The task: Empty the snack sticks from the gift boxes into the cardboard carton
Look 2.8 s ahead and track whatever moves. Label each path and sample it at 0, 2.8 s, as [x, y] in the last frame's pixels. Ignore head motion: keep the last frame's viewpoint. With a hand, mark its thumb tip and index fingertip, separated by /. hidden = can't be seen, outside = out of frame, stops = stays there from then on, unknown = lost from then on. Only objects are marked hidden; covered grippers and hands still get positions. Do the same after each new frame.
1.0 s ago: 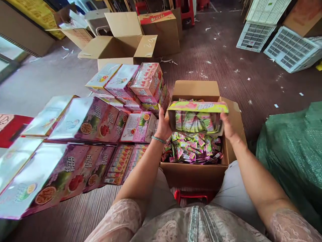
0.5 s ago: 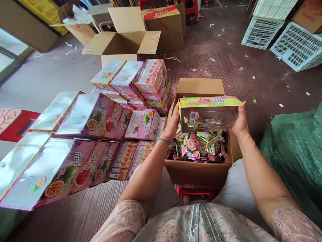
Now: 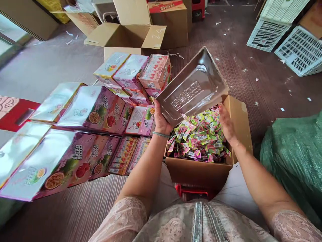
left hand: [152, 97]/[169, 96] [157, 126]/[142, 122]
right hand: [208, 121]/[211, 108] [205, 138]/[203, 134]

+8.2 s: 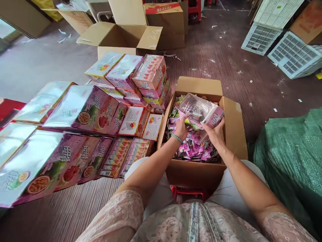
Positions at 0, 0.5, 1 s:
purple passion fruit gift box: [200, 114] [199, 108] [203, 106]
left hand: [188, 115]/[186, 117] [160, 96]/[173, 103] unknown
right hand: [202, 123]/[220, 115] [216, 126]/[221, 105] [213, 121]/[221, 105]

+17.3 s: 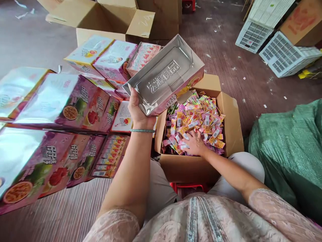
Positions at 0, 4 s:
right hand: [182, 148]/[182, 139] [265, 175]/[261, 157]

